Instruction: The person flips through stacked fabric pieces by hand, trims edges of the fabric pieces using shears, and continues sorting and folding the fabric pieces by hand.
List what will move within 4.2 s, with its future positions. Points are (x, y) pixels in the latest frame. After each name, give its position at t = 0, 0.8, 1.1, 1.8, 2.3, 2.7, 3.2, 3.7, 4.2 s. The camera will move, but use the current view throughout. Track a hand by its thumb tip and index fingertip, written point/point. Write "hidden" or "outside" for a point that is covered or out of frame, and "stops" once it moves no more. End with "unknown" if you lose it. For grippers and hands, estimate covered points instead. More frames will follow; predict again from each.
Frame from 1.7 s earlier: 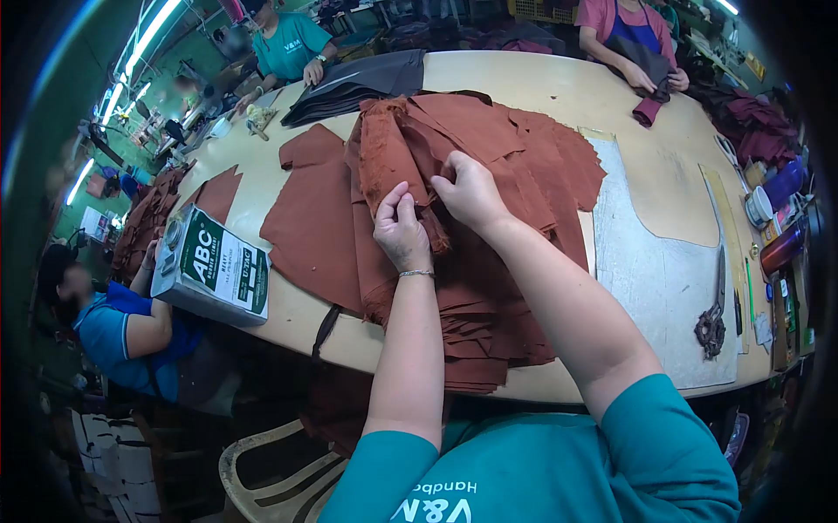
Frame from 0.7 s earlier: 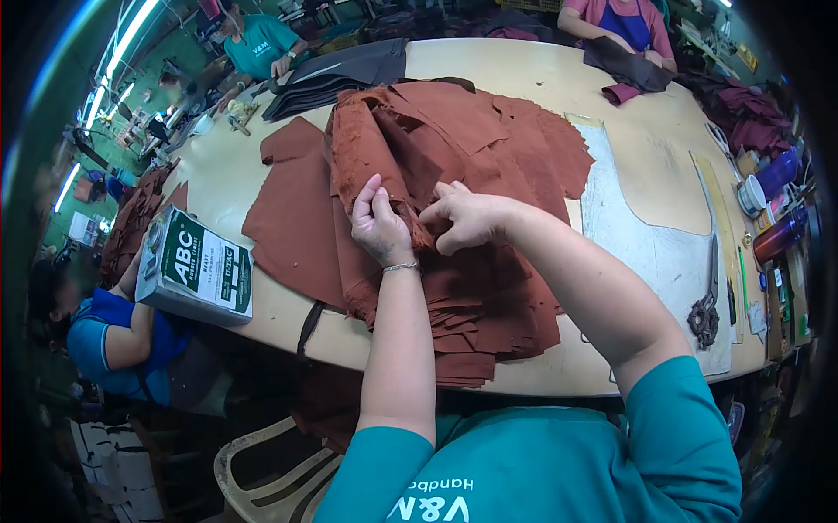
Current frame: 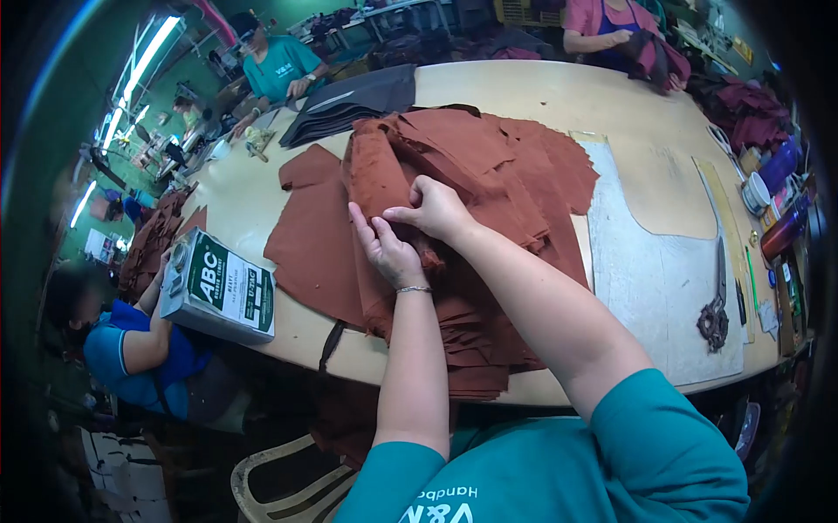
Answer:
right hand: (390, 212)/(419, 205) (436, 191)/(436, 205) (439, 209)/(434, 194) (407, 209)/(427, 203) (394, 197)/(406, 202) (440, 191)/(442, 200) (442, 251)/(423, 239) (434, 231)/(440, 216) (393, 199)/(402, 203)

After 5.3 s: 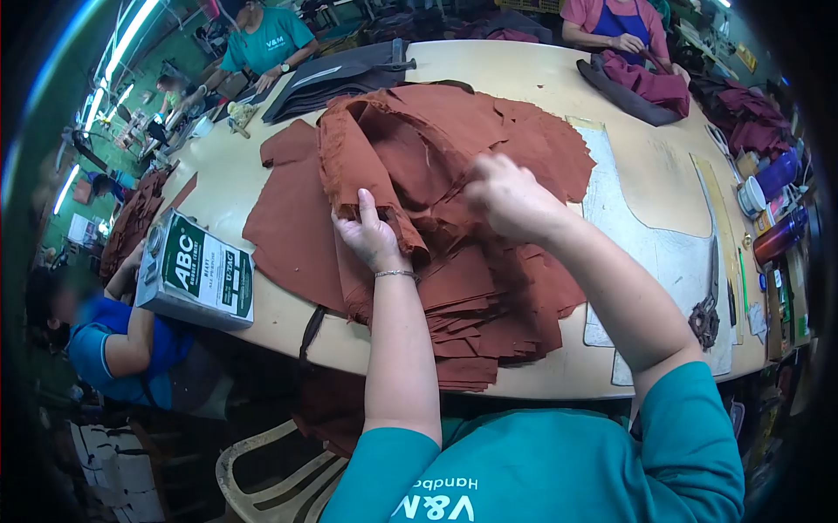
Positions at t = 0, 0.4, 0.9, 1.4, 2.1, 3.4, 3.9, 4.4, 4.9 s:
stack of rust-brown fabric pieces: (403, 166) (394, 155) (391, 162) (397, 160) (387, 166) (377, 169) (383, 169) stops
left hand: (358, 192)/(346, 188) (356, 195)/(350, 186) (364, 188)/(345, 183) (368, 189)/(344, 186) (354, 199)/(339, 193) (336, 203)/(329, 199) (349, 196)/(333, 189) (355, 191)/(344, 186) (352, 195)/(330, 191)
right hand: (489, 211)/(481, 207) (364, 187)/(393, 179) (389, 174)/(391, 182) (411, 173)/(416, 180) (425, 228)/(409, 222) (435, 182)/(436, 171) (458, 247)/(451, 246) (367, 179)/(378, 188) (380, 178)/(380, 186)

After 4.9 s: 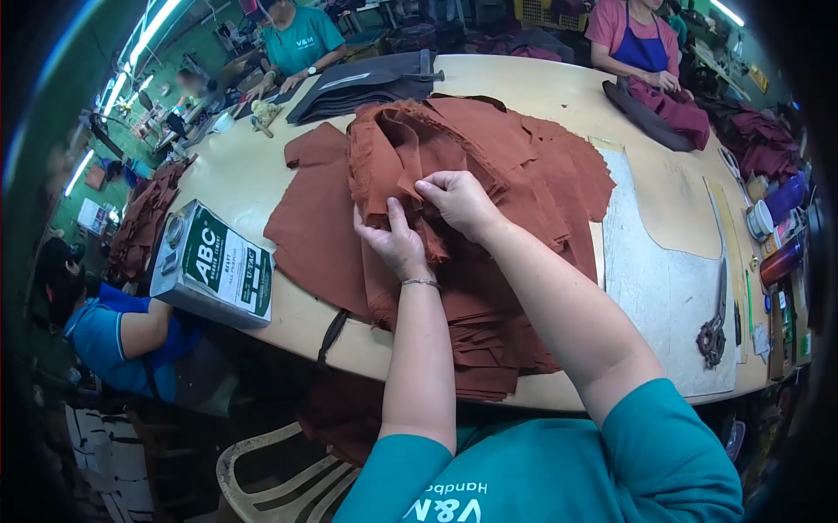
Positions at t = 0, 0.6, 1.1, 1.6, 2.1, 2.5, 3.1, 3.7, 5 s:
left hand: (389, 201)/(365, 196) (409, 194)/(411, 197) (385, 204)/(396, 212) (388, 202)/(400, 209) (412, 195)/(405, 189) (406, 198)/(397, 191) (404, 201)/(398, 193) (405, 199)/(385, 189) (393, 198)/(365, 195)
right hand: (418, 187)/(416, 195) (422, 181)/(423, 192) (454, 181)/(452, 178) (513, 269)/(506, 274) (417, 174)/(427, 173) (436, 195)/(429, 187) (453, 217)/(430, 224) (454, 199)/(472, 189) (431, 179)/(436, 192)

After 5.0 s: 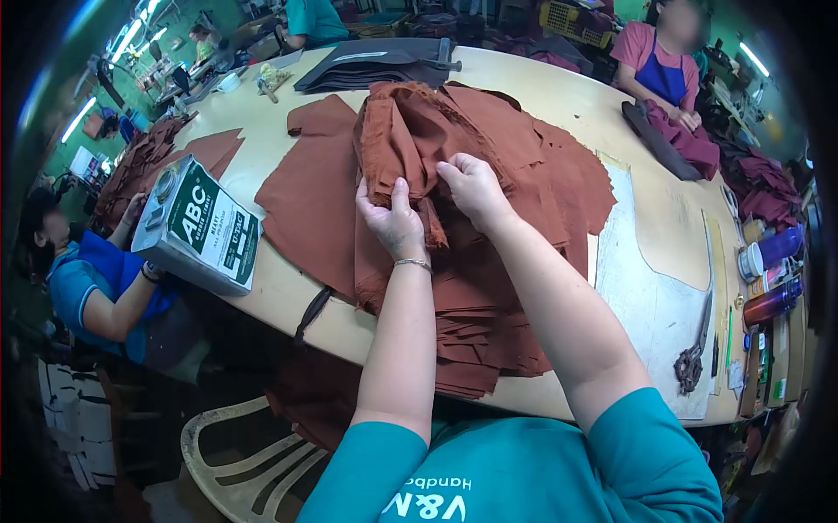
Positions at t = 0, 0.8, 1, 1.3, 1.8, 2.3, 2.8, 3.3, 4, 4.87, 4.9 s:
left hand: (397, 179)/(368, 172) (386, 188)/(363, 179) (384, 186)/(360, 179) (391, 183)/(363, 177) (392, 178)/(366, 173) (373, 186)/(356, 183) (379, 182)/(359, 179) (381, 182)/(372, 176) (376, 186)/(366, 177) (373, 187)/(376, 186) (372, 187)/(375, 186)
right hand: (440, 166)/(442, 180) (449, 237)/(440, 219) (457, 252)/(455, 243) (472, 216)/(483, 200) (410, 170)/(419, 176) (451, 181)/(453, 173) (493, 248)/(485, 246) (390, 174)/(410, 181) (438, 182)/(432, 171) (390, 181)/(413, 175) (389, 181)/(411, 176)

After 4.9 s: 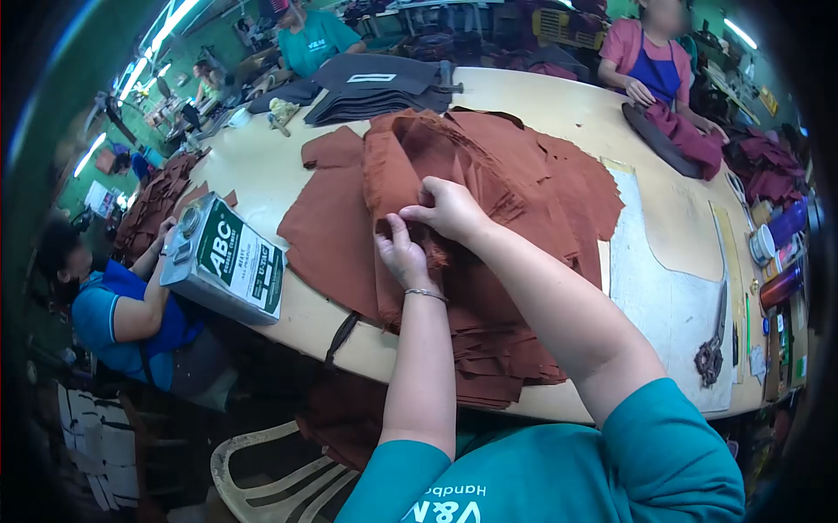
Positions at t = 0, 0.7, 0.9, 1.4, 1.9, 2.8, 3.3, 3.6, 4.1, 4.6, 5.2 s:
left hand: (390, 215)/(393, 214) (387, 216)/(378, 208) (393, 212)/(387, 203) (407, 207)/(401, 201) (398, 208)/(393, 202) (384, 216)/(381, 207) (392, 209)/(389, 203) (377, 219)/(372, 210) (381, 216)/(376, 206) (382, 214)/(391, 211) (381, 217)/(375, 208)
right hand: (406, 209)/(426, 202) (467, 208)/(471, 205) (449, 240)/(433, 227) (429, 209)/(439, 199) (411, 198)/(418, 201) (500, 264)/(489, 258) (402, 204)/(422, 207) (450, 197)/(458, 203) (464, 267)/(451, 265) (396, 201)/(418, 195) (442, 191)/(452, 195)

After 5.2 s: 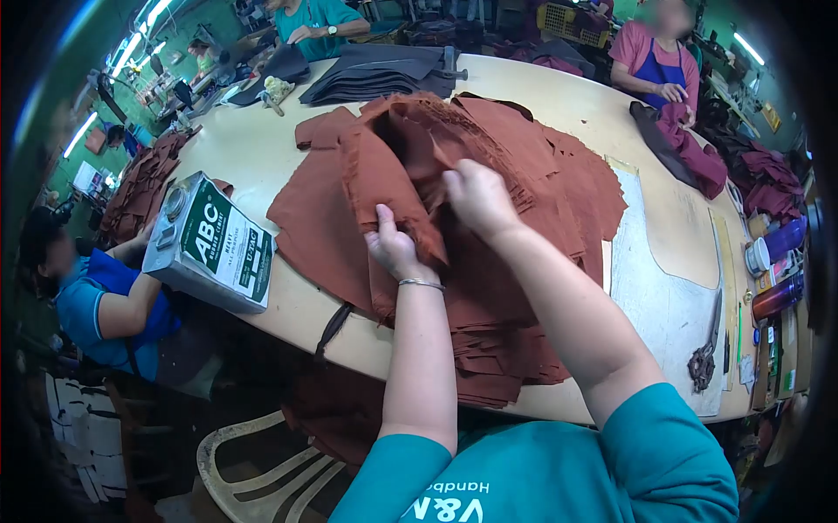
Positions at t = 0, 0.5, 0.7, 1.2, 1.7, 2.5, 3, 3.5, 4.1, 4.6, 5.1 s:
right hand: (449, 179)/(458, 184) (499, 268)/(495, 268) (470, 197)/(468, 191) (407, 190)/(417, 192) (452, 199)/(445, 187) (399, 193)/(414, 192) (442, 211)/(428, 198) (477, 235)/(473, 230) (396, 190)/(407, 189) (435, 227)/(423, 215) (397, 194)/(413, 186)

